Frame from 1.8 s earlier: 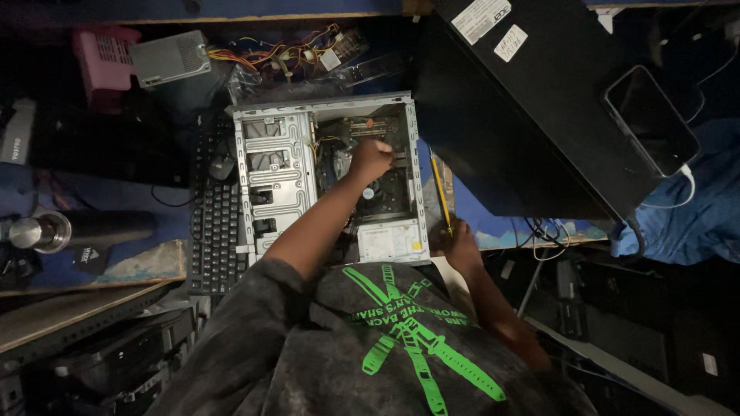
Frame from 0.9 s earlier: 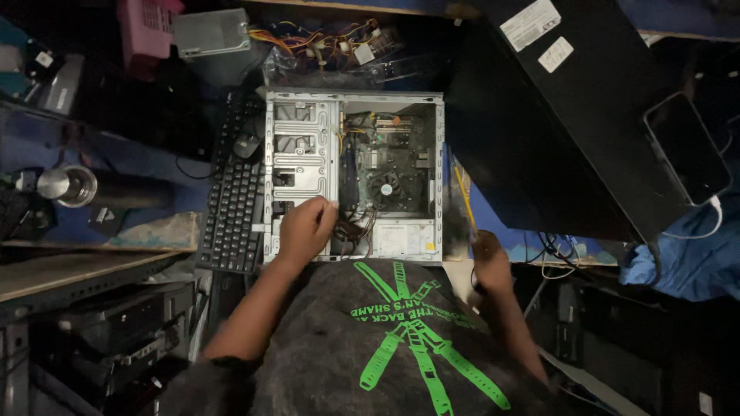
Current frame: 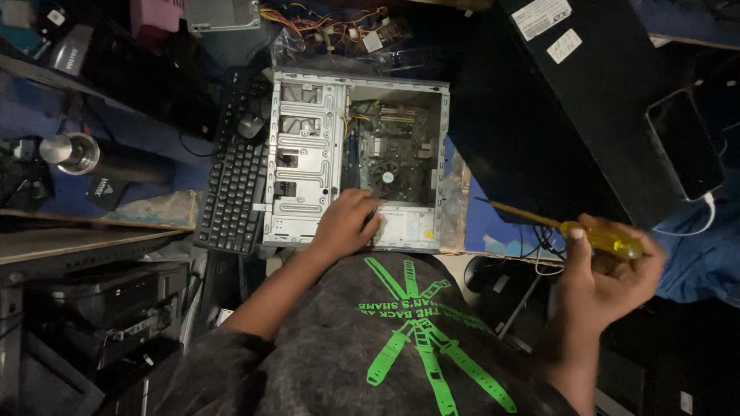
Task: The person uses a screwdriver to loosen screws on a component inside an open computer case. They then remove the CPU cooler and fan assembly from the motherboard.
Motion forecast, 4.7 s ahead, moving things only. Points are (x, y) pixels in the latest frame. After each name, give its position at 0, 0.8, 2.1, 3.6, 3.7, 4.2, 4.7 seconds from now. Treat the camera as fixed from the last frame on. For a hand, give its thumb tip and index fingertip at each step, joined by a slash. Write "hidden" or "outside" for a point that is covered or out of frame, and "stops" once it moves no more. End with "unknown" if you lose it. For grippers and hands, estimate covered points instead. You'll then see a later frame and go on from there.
yellow-handled screwdriver: (569, 229) (437, 188) (419, 198) (386, 189) stops
left hand: (379, 218)/(380, 202) (367, 223)/(371, 208) (369, 222)/(372, 211) (392, 193)/(388, 183) (392, 196)/(396, 190) (388, 194)/(392, 168) (392, 197)/(385, 177)
right hand: (578, 230)/(611, 232) (431, 195)/(446, 175) (410, 209)/(414, 189) (392, 206)/(395, 181) (391, 196)/(407, 172) (392, 198)/(376, 178) (383, 202)/(392, 176)

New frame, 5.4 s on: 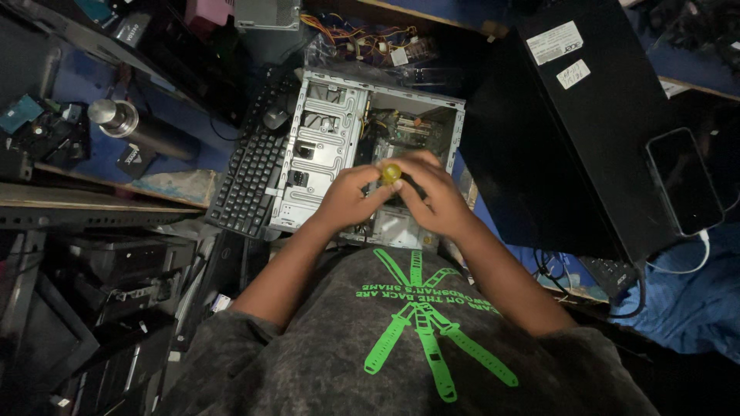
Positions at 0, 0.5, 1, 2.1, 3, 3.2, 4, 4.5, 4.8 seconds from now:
yellow-handled screwdriver: (390, 174) (394, 165) (398, 170) (409, 175) stops
left hand: (395, 189)/(392, 182) (391, 184)/(396, 163) (394, 183)/(391, 169) (398, 189)/(402, 167) stops
right hand: (394, 186)/(385, 162) (391, 178)/(401, 149) (390, 176)/(407, 155) (400, 184)/(414, 161) (399, 186)/(409, 155) (397, 188)/(413, 150) (398, 185)/(416, 156) stops

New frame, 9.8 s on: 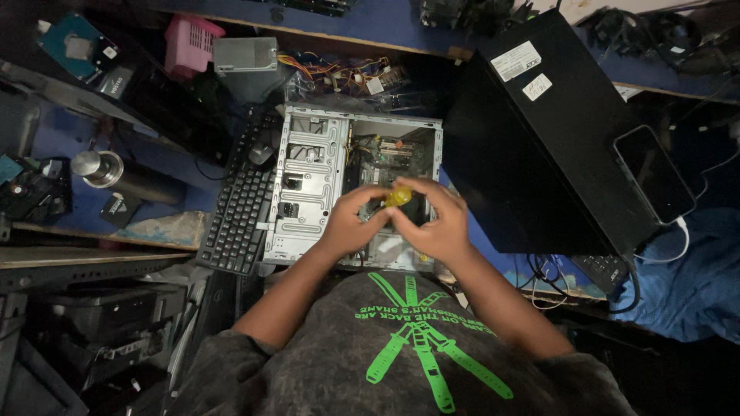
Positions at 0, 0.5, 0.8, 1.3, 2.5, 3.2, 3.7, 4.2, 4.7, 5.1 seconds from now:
yellow-handled screwdriver: (398, 198) (402, 195) (400, 196) (399, 194) (399, 196) (399, 191) (403, 189) (429, 186) (437, 191) (438, 192)
left hand: (390, 212)/(391, 193) (391, 213)/(393, 193) (392, 214)/(393, 193) (390, 210)/(391, 192) (390, 210)/(393, 188) (388, 209)/(389, 190) (392, 208)/(396, 180) (414, 206)/(420, 186) (424, 208)/(432, 189) (425, 210)/(432, 190)
right hand: (393, 210)/(404, 181) (396, 207)/(402, 173) (396, 207)/(408, 179) (394, 206)/(413, 174) (399, 207)/(401, 178) (405, 202)/(404, 173) (405, 202)/(409, 170) (425, 197)/(435, 167) (433, 200)/(443, 171) (434, 202)/(443, 171)

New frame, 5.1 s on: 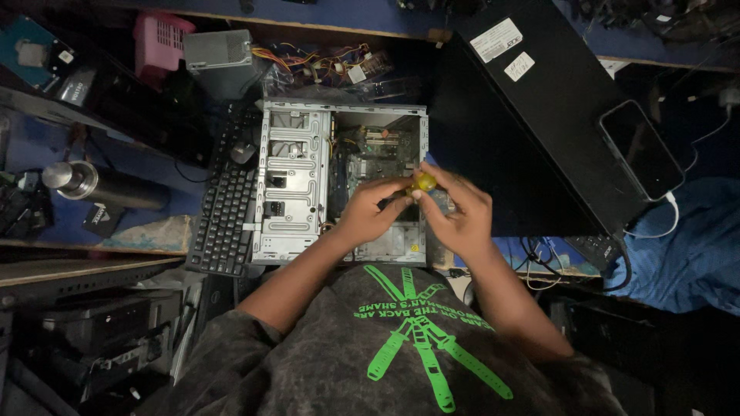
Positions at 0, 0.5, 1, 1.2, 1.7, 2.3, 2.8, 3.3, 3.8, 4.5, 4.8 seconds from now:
right hand: (417, 193)/(425, 161) (416, 193)/(424, 162) (415, 197)/(427, 174) (414, 198)/(430, 174) (422, 200)/(426, 170) (421, 196)/(426, 169) (425, 201)/(425, 173) (416, 204)/(430, 170) (424, 205)/(424, 179) (413, 208)/(424, 179) (422, 210)/(417, 173)

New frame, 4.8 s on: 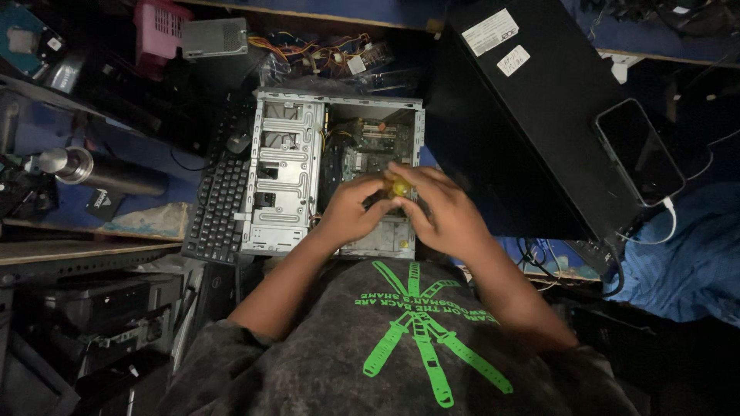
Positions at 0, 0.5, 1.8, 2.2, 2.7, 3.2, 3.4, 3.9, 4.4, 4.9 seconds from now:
right hand: (396, 202)/(391, 165) (401, 198)/(397, 160) (389, 202)/(401, 170) (405, 202)/(400, 159) (394, 202)/(403, 172) (399, 201)/(398, 164) (400, 201)/(393, 161) (394, 200)/(399, 158) (390, 208)/(393, 173) (391, 212)/(388, 181)

